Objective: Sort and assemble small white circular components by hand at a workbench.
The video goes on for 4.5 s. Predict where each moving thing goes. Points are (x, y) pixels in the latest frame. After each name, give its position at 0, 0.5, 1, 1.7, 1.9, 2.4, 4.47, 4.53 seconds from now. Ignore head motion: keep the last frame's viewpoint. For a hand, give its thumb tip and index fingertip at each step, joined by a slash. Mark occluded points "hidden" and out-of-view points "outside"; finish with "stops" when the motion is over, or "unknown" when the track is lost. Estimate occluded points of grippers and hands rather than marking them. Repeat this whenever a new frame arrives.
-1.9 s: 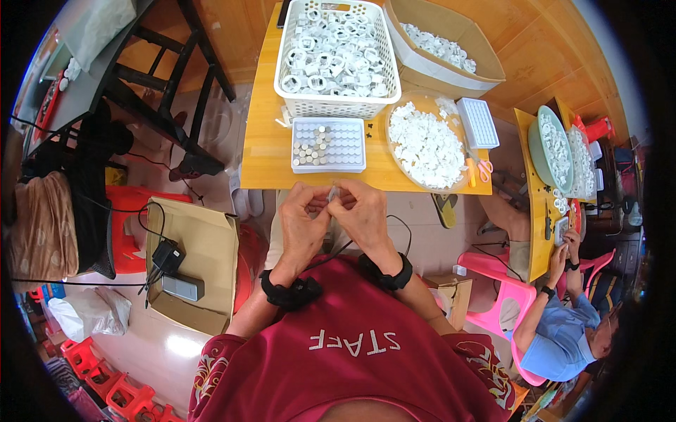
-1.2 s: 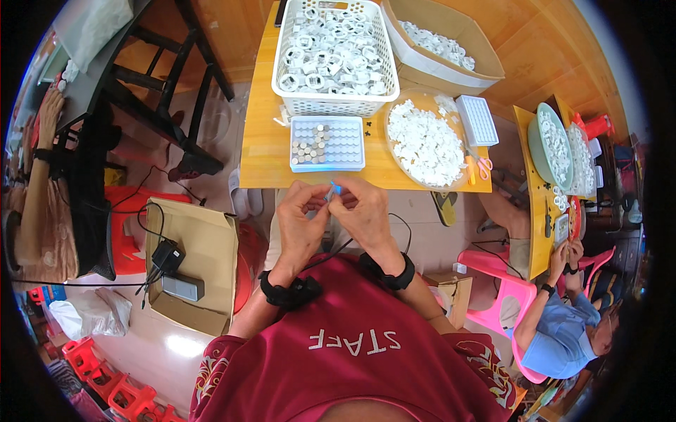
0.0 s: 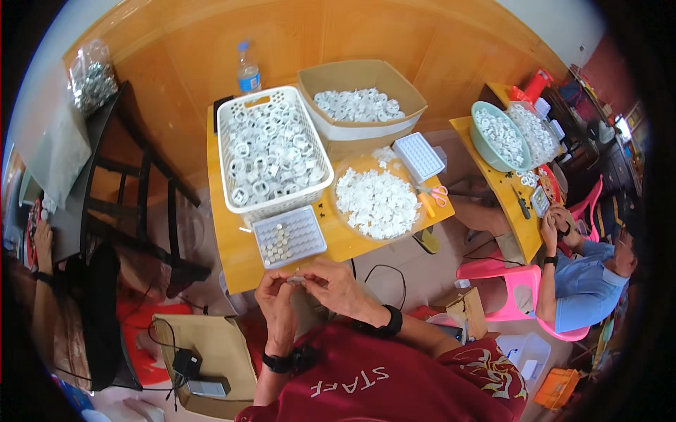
white round LED module: (296, 280) (383, 114) hidden hidden hidden hidden hidden hidden
white round LED housing: hidden hidden hidden (322, 193) (322, 223) (304, 278) (288, 272) (290, 271)
left hand: (294, 281)/(290, 274) (255, 273)/(249, 267) (256, 273)/(248, 266) (246, 269)/(240, 262) (275, 262)/(268, 246) (304, 276)/(302, 270) (274, 274)/(281, 263) (276, 274)/(282, 263)
right hand: (308, 279)/(302, 270) (378, 127)/(374, 116) (304, 167)/(295, 160) (337, 187)/(320, 181) (336, 216)/(318, 211) (317, 275)/(313, 271) (310, 250)/(308, 241) (311, 243)/(309, 237)

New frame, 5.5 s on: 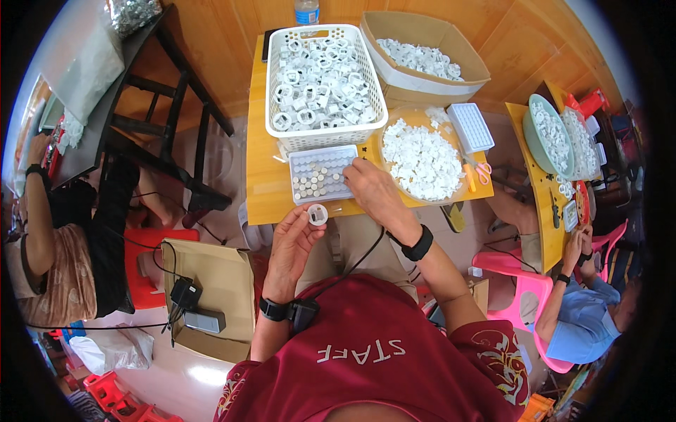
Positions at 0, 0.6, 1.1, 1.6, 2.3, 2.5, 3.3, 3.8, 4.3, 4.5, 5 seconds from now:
white round LED housing: (317, 214) (320, 216) (321, 218) (324, 220) (326, 221) (326, 220) (325, 218) (326, 222) (328, 223) (329, 225) (322, 219)
left hand: (302, 214)/(312, 204) (307, 214)/(316, 205) (308, 216)/(317, 207) (311, 218)/(320, 209) (315, 219)/(323, 211) (316, 220)/(323, 211) (314, 218)/(321, 209) (317, 220)/(322, 213) (319, 220)/(325, 214) (319, 223)/(326, 215) (306, 218)/(314, 211)
right hand: (351, 182)/(351, 178) (333, 213)/(329, 205) (336, 222)/(328, 212) (336, 217)/(336, 212) (338, 221)/(338, 215) (337, 221)/(338, 216) (339, 220)/(337, 215) (338, 226)/(335, 220) (339, 222)/(336, 218) (337, 222)/(340, 217) (347, 187)/(348, 181)

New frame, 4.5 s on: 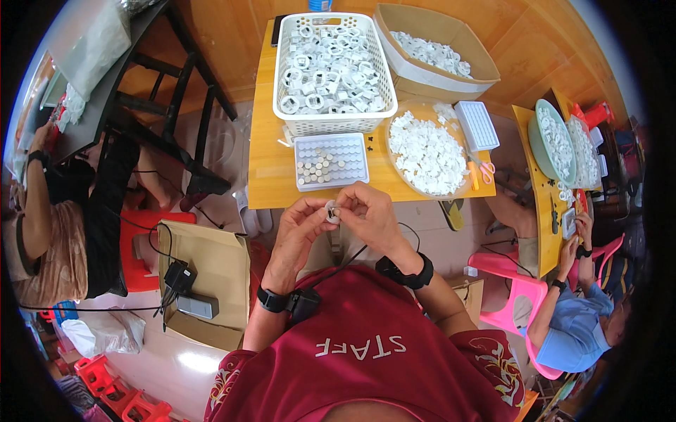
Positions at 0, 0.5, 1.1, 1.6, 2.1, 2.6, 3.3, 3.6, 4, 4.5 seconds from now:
white round LED housing: (332, 212) (324, 206) (320, 204) (324, 206) (327, 212) (330, 211) (336, 210) stops
left hand: (322, 209)/(329, 202) (309, 204)/(317, 197) (305, 203)/(313, 194) (311, 202)/(320, 195) (318, 206)/(324, 200) (319, 206)/(326, 200) (329, 210)/(334, 201) stops
right hand: (340, 209)/(343, 204) (351, 174)/(353, 169) (342, 165)/(341, 160) (335, 202)/(331, 196) (338, 212)/(332, 206) (335, 210)/(332, 204) (342, 208)/(345, 199) (341, 210)/(344, 200) (341, 208)/(343, 202) (342, 205)/(346, 197)

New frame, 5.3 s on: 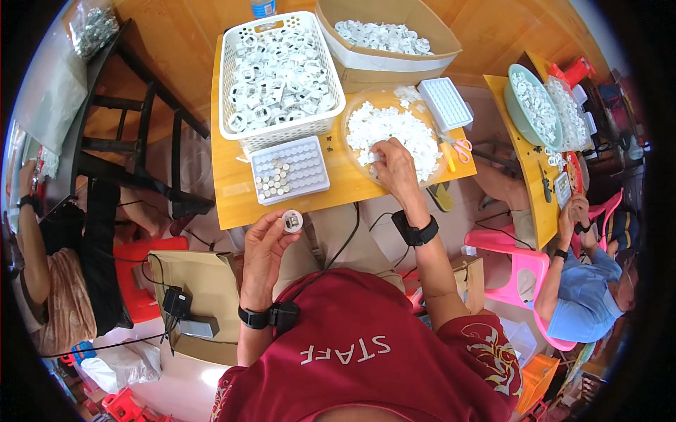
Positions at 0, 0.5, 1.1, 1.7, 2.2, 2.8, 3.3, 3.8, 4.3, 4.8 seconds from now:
white round LED housing: (292, 222) (297, 223) (306, 219) (304, 223) (304, 225) (304, 229) (302, 226) (308, 221) stops
left hand: (278, 221)/(286, 211) (282, 223)/(289, 213) (291, 218)/(300, 206) (294, 221)/(300, 209) (302, 225)/(301, 215) (301, 227)/(298, 222) (303, 227)/(300, 221) (311, 233)/(305, 213) stops
right hand: (381, 162)/(377, 151) (388, 150)/(381, 138) (318, 214)/(313, 206) (311, 221)/(307, 214) (310, 225)/(312, 216) (307, 225)/(309, 221) (305, 225)/(310, 219) (315, 221)/(314, 212) stops

